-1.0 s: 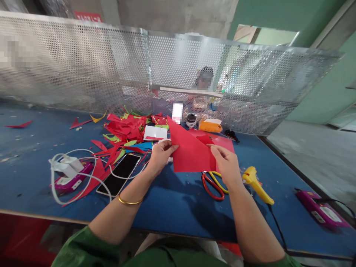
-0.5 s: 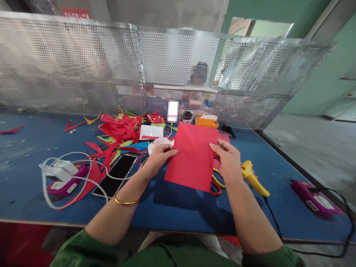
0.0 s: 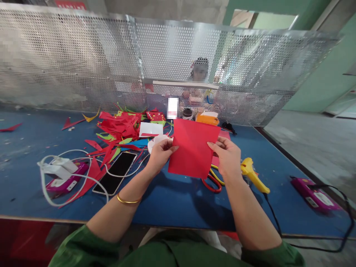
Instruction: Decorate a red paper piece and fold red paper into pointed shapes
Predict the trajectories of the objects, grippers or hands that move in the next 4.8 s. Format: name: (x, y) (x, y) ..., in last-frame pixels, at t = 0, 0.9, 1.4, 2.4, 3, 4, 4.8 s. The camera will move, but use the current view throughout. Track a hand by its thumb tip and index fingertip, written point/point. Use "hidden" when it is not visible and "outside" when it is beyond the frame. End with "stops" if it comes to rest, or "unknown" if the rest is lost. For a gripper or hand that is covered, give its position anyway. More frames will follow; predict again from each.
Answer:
red paper sheet: (194, 148) (188, 147) (202, 133) (179, 172) (171, 159) (162, 148) (166, 153)
red and yellow handled scissors: (212, 180) (212, 180) (212, 180) (206, 171) (208, 167) (204, 164) (200, 164)
left hand: (181, 146)/(177, 147) (180, 145)/(178, 142) (186, 149)/(187, 156) (176, 160)/(174, 156) (169, 147)/(168, 146) (158, 139)/(155, 136) (164, 143)/(161, 140)
right hand: (208, 142)/(213, 138) (200, 148)/(200, 143) (212, 139)/(213, 140) (206, 168)/(203, 161) (217, 178)/(211, 163) (212, 167)/(195, 166) (203, 165)/(193, 169)

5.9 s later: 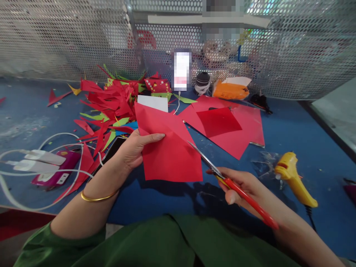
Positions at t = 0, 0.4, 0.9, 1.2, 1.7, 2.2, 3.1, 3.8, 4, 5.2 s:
red paper sheet: (169, 146) (169, 147) (170, 148) (170, 150) (172, 154) (172, 153) (176, 160) (177, 156) (174, 156) (181, 165)
red and yellow handled scissors: (225, 181) (224, 182) (224, 182) (225, 184) (224, 184) (223, 184) (221, 186) (220, 185) (219, 184) (220, 187)
left hand: (166, 136)/(164, 129) (166, 135)/(164, 129) (167, 136)/(164, 128) (167, 137)/(165, 130) (170, 140)/(169, 133) (169, 140)/(168, 132) (175, 147)/(172, 137) (174, 144)/(173, 135) (168, 135)/(169, 132) (179, 145)/(177, 141)
right hand: (223, 196)/(208, 178) (218, 195)/(204, 177) (224, 199)/(208, 181) (224, 201)/(214, 188) (219, 199)/(213, 191) (215, 194)/(211, 192) (220, 202)/(206, 186) (213, 196)/(207, 190) (212, 195)/(207, 187) (216, 198)/(210, 195)

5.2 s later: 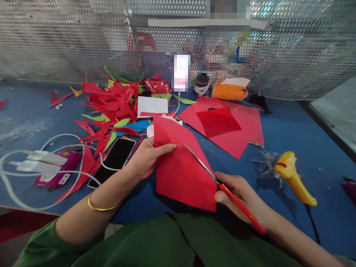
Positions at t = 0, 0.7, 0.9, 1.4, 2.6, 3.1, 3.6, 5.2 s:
red paper sheet: (181, 165) (180, 161) (181, 167) (182, 166) (187, 171) (182, 176) (181, 184) (191, 141)
red and yellow handled scissors: (220, 186) (219, 185) (219, 186) (220, 187) (219, 186) (232, 190) (232, 181) outside
left hand: (179, 145)/(177, 141) (174, 140)/(173, 136) (174, 141)/(172, 137) (177, 143)/(175, 139) (183, 149)/(182, 146) (172, 137)/(172, 137) (180, 143)/(177, 142) (188, 154)/(186, 147)
right hand: (215, 196)/(210, 194) (212, 196)/(210, 192) (219, 206)/(207, 189) (222, 204)/(211, 193) (214, 200)/(210, 197) (233, 209)/(225, 196) (247, 203)/(218, 185) (321, 145)/outside

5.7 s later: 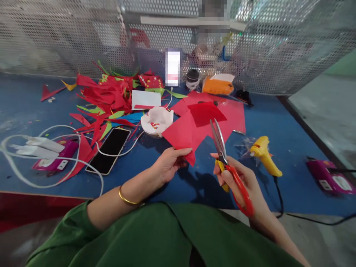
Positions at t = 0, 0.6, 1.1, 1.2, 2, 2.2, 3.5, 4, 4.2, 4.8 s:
red paper sheet: (186, 133) (182, 127) (175, 137) (173, 137) (174, 138) (174, 139) (173, 139) stops
red and yellow handled scissors: (225, 165) (221, 147) (213, 150) (223, 156) (226, 199) (225, 197) (222, 193) stops
left hand: (193, 149)/(190, 148) (205, 149)/(200, 146) (192, 156)/(189, 156) (192, 157)/(190, 157) (195, 157)/(192, 155) (196, 157)/(192, 155) (195, 156)/(191, 156) stops
right hand: (218, 168)/(212, 156) (207, 152)/(211, 142) (201, 151)/(202, 143) (215, 158)/(212, 147) (231, 212)/(210, 191) (227, 207)/(208, 187) (219, 203)/(208, 190) (215, 200)/(208, 194) (213, 201)/(207, 195) (217, 206)/(207, 192)

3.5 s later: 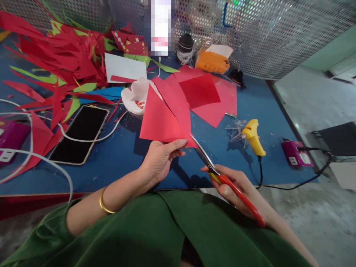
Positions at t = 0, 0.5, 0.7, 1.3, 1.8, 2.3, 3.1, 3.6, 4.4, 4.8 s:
red paper sheet: (164, 120) (163, 120) (163, 119) (161, 119) (163, 122) (163, 123) (161, 123) (162, 124) (161, 122) (151, 128)
red and yellow handled scissors: (217, 176) (216, 176) (215, 176) (216, 177) (211, 171) (208, 170) (209, 169) (206, 165) (216, 165) (213, 153)
left hand: (190, 140)/(186, 140) (190, 139)/(185, 138) (190, 140)/(185, 138) (188, 138)/(183, 138) (189, 140)/(185, 142) (188, 139)/(184, 141) (181, 134)/(176, 131) (182, 135)/(179, 133) (179, 133)/(174, 127) (162, 137)/(159, 131)
right hand: (217, 186)/(201, 173) (210, 183)/(200, 176) (208, 183)/(199, 177) (213, 189)/(200, 175) (204, 179)/(197, 172) (200, 175)/(194, 170) (204, 178)/(196, 170) (199, 168)/(190, 164) (209, 164)/(198, 158) (212, 156)/(216, 146)

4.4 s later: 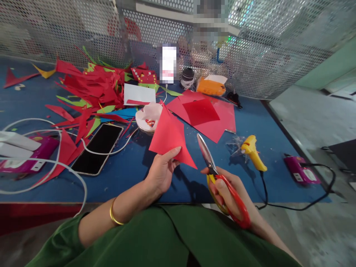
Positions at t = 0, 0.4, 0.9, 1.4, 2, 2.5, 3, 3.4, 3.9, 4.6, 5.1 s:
red paper sheet: (169, 138) (160, 143) (157, 145) (146, 107) (157, 118) (164, 128) (174, 130) (175, 143) (175, 141) (174, 148) (181, 151)
red and yellow handled scissors: (216, 176) (213, 165) (208, 169) stops
red paper triangle offcut: hidden (181, 139) (181, 139) (235, 81) (194, 103) (182, 96) (159, 82) (159, 82) (159, 82) (164, 85) (186, 106)
left hand: (184, 147)/(179, 142) (170, 150)/(167, 145) (160, 151)/(164, 143) (154, 116)/(158, 112) (164, 126)/(164, 123) (176, 136)/(174, 130) (180, 144)/(179, 140) (178, 135)/(178, 135) (175, 135)/(175, 134) (177, 138)/(178, 138) (182, 143)/(184, 142)
right hand: (212, 176)/(202, 171) (215, 170)/(218, 160) (190, 163)/(201, 143) (249, 79)/(240, 85) (208, 105)/(201, 100) (172, 130)/(181, 142) (205, 106)/(205, 105) (197, 112)/(197, 114) (204, 112)/(201, 122) (163, 100)/(161, 94) (187, 109)/(190, 104)

